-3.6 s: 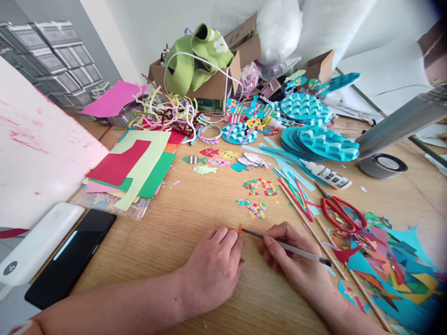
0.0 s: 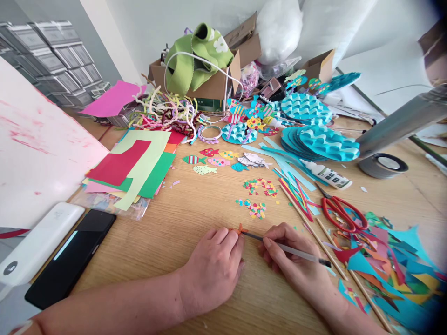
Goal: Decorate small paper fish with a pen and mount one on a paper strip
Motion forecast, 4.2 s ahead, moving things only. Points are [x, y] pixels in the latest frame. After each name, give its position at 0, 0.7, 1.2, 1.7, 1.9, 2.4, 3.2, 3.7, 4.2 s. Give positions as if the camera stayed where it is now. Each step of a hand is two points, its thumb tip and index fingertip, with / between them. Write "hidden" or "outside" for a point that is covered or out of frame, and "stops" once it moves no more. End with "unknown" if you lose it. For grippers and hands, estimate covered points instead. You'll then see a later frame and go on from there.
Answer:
clear pen with black ends: [286, 248] [286, 247] [286, 246] [287, 245] [288, 247] [286, 248] [287, 248] [288, 246] [301, 248]
right hand: [263, 238]/[266, 248] [264, 235]/[267, 245] [264, 235]/[267, 245] [264, 234]/[268, 244] [265, 236]/[268, 246] [263, 238]/[266, 248] [264, 237]/[267, 247] [264, 235]/[268, 245] [278, 234]/[279, 242]

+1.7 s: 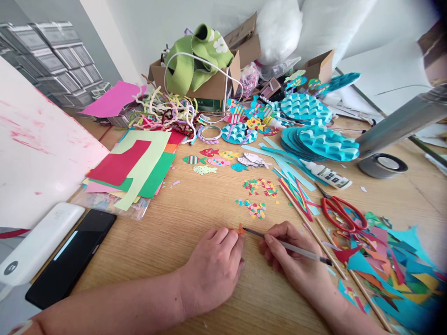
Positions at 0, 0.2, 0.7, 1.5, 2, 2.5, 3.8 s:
clear pen with black ends: [287, 245] [288, 247] [286, 248] [287, 247] [288, 246] [301, 247] [283, 253]
left hand: [244, 262]/[245, 239] [244, 261]/[245, 238] [244, 261]/[244, 239] [244, 261]/[245, 239] [244, 262]/[245, 238] [242, 258]/[245, 239] [232, 244]/[239, 235]
right hand: [264, 234]/[268, 244] [265, 236]/[268, 246] [263, 238]/[266, 248] [264, 237]/[267, 247] [264, 235]/[268, 245] [278, 234]/[279, 242] [265, 241]/[257, 231]

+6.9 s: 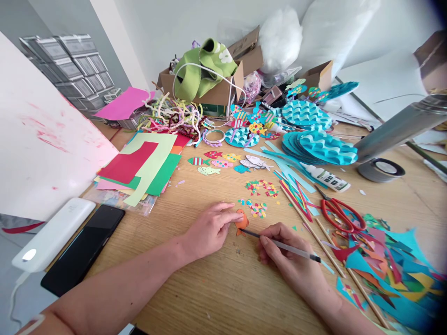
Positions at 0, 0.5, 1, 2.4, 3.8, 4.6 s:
left hand: [229, 221]/[245, 217] [227, 222]/[246, 221] [224, 223]/[246, 224] stops

